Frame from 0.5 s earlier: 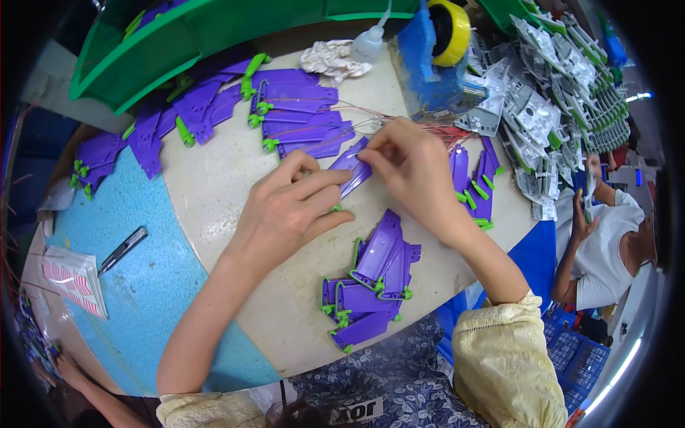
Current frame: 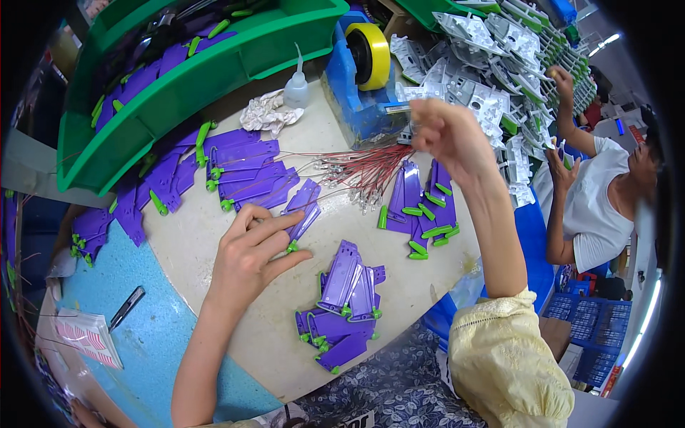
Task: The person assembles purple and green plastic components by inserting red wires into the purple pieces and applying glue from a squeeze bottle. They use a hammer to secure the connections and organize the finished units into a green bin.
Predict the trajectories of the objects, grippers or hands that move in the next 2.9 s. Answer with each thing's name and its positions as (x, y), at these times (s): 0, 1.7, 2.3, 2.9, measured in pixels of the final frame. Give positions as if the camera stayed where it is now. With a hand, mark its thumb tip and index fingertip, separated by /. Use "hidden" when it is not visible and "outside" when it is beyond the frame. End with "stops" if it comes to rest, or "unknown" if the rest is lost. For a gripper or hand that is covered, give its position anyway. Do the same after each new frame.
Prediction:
purple plastic piece with green tip: (303, 210) (278, 216) (270, 204) (270, 204)
purple plastic piece with green tip: (340, 277) (301, 247) (290, 240) (297, 222)
left hand: (306, 259)/(278, 250) (300, 270)/(297, 244) (300, 260)/(285, 223) (301, 260)/(283, 242)
right hand: (410, 100)/(407, 119) (286, 194)/(291, 187) (304, 237)/(302, 233) (313, 225)/(314, 224)

